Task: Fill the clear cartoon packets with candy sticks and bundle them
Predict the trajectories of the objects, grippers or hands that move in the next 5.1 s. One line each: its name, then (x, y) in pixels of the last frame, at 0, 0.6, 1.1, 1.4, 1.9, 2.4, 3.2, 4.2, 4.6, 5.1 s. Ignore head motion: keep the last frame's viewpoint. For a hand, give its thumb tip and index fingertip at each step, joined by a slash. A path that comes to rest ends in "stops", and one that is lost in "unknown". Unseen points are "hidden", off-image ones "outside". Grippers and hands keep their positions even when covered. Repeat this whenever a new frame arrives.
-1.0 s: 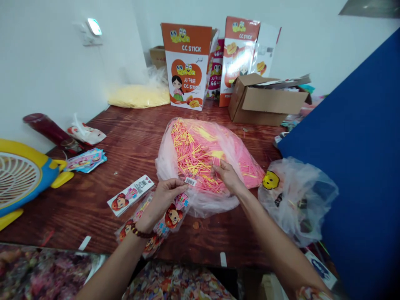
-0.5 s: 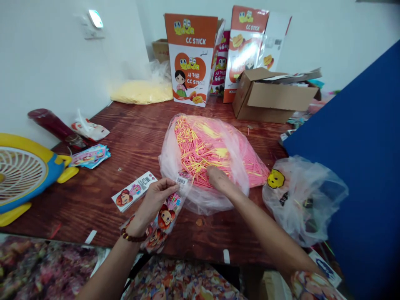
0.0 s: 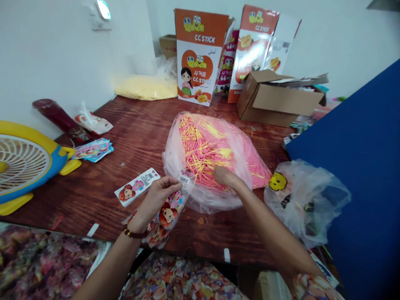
clear cartoon packet: (173, 206) (189, 205) (189, 207) (191, 210) (188, 212) (188, 215) (191, 211) (198, 201) (204, 188) (201, 185)
bunch of pink and yellow candy sticks: hidden (222, 165) (220, 164) (212, 172) (232, 160) (231, 162) (224, 166) (221, 166) (216, 168) (207, 166)
left hand: (183, 186)/(179, 188) (204, 183)/(200, 190) (203, 185)/(199, 193) (205, 187)/(202, 190) (204, 188)/(204, 194) (205, 187)/(202, 196) (205, 184)/(204, 194) (209, 177)/(209, 183) (213, 170)/(214, 172) (205, 166)/(208, 166)
right hand: (207, 172)/(207, 170) (220, 167)/(219, 167) (216, 167)/(215, 169) (211, 180)/(210, 181) (224, 164)/(221, 163) (222, 164)/(219, 162) (216, 170)/(212, 167) (216, 168)/(210, 160) (221, 159)/(208, 157) (217, 152)/(207, 146)

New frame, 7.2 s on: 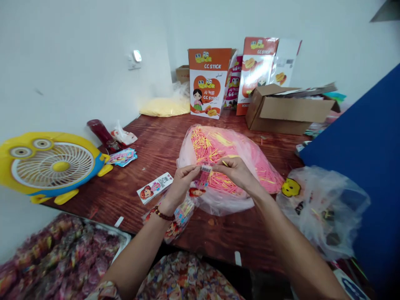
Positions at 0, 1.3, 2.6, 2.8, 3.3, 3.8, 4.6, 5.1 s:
clear cartoon packet: (199, 183) (168, 211) hidden hidden hidden hidden hidden hidden
clear cartoon packet: (155, 187) (155, 187) (151, 187) (152, 185) (152, 179) (166, 189) (197, 212) (205, 217)
bunch of pink and yellow candy sticks: (202, 178) (172, 205) hidden hidden hidden hidden hidden hidden
left hand: (201, 170)/(205, 170) (153, 202)/(154, 196) (159, 176)/(158, 177) (159, 175)/(156, 175) (161, 170)/(155, 170) unknown
right hand: (211, 169)/(222, 177) (181, 193)/(182, 195) (231, 170)/(232, 175) (231, 166)/(229, 168) (235, 165)/(234, 164) (237, 172)/(236, 171) (234, 166)/(236, 170) (231, 177)/(232, 176)

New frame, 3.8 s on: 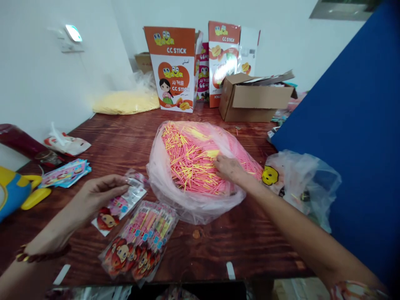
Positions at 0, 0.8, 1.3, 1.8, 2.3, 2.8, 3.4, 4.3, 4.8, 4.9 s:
clear cartoon packet: (127, 212) (171, 238) (185, 240) (184, 233) (182, 222) (188, 219) (189, 220) (191, 201) (184, 198) (177, 198)
bunch of pink and yellow candy sticks: hidden hidden (216, 169) (218, 167) (203, 184) (221, 173) (211, 180) (194, 191) (186, 192) (180, 193)
right hand: (217, 169)/(216, 167) (214, 162)/(216, 167) (212, 176)/(212, 175) (214, 168)/(213, 167) (200, 190)/(205, 192) (216, 171)/(214, 170) (205, 180)/(202, 176) (204, 184)/(197, 176) (196, 181)/(199, 185) (193, 178)/(197, 181)

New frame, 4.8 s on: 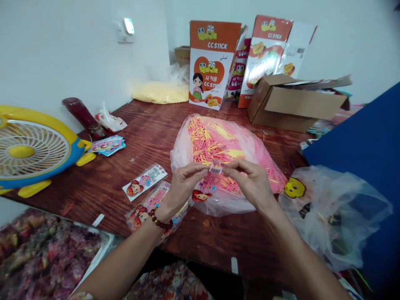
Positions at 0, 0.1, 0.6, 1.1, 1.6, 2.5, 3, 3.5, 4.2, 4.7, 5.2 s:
clear cartoon packet: (207, 185) (201, 184) (193, 192) (189, 193) (157, 210) hidden hidden hidden hidden hidden hidden
clear cartoon packet: (144, 182) (144, 182) (144, 182) (144, 182) (144, 182) (145, 182) (143, 181) (140, 176) (159, 187) (182, 206) (186, 213)
bunch of pink and yellow candy sticks: (209, 180) (203, 180) (196, 187) (192, 189) (163, 202) hidden hidden hidden hidden hidden hidden
left hand: (207, 173)/(211, 170) (204, 170)/(207, 168) (205, 181)/(201, 184) (199, 180)/(202, 181) (155, 183)/(155, 186) (147, 171)/(144, 170) (147, 172)/(143, 172) (147, 165)/(142, 165) (166, 173)/(162, 171) (189, 188)/(187, 185) (196, 193)/(194, 191)
right hand: (222, 172)/(223, 176) (219, 169)/(221, 173) (207, 170)/(210, 172) (203, 169)/(205, 176) (220, 170)/(221, 173) (240, 177)/(236, 180) (221, 175)/(220, 178) (216, 177)/(216, 180) (222, 179)/(224, 181) (227, 179)/(227, 177) (224, 183)/(223, 183)

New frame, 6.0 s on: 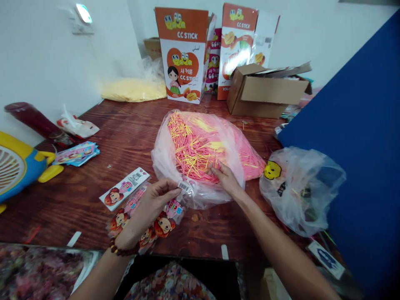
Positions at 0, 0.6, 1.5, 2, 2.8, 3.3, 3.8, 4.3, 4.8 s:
clear cartoon packet: (171, 213) (181, 208) (181, 218) (173, 215) (187, 205) (186, 207) (186, 206) (188, 206) (192, 199)
bunch of pink and yellow candy sticks: hidden hidden hidden hidden (215, 162) (210, 163) (211, 166) (211, 172) (205, 171)
left hand: (182, 191)/(179, 192) (192, 189)/(190, 194) (188, 197)/(184, 209) (180, 193)/(179, 201) (193, 187)/(191, 196) (193, 188)/(191, 200) (193, 189)/(190, 203) (194, 188)/(196, 200) (197, 182)/(201, 185)
right hand: (211, 167)/(210, 169) (200, 179)/(202, 182) (202, 162)/(203, 164) unknown

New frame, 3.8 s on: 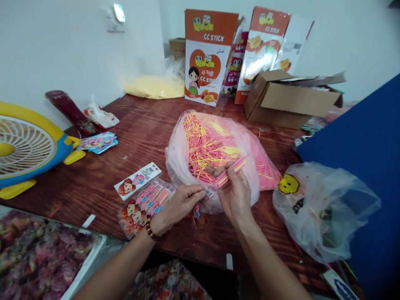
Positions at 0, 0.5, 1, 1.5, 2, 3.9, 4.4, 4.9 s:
clear cartoon packet: (198, 208) (200, 209) (205, 202) (202, 197) (203, 191) (147, 207) hidden hidden
bunch of pink and yellow candy sticks: (230, 172) (229, 178) (224, 176) (207, 189) (207, 186) (154, 199) hidden hidden
left hand: (206, 192)/(202, 206) (208, 191)/(208, 203) (211, 186)/(214, 189) (210, 181)/(212, 182) (209, 179)/(210, 178) (145, 171)/(141, 171) (144, 168)/(137, 169) (143, 165)/(139, 163)
right hand: (229, 166)/(228, 168) (226, 173)/(222, 174) (234, 167)/(224, 160) (222, 179)/(213, 169) (224, 176)/(221, 174) (193, 182)/(190, 182) (230, 168)/(228, 172) (222, 181)/(222, 180)

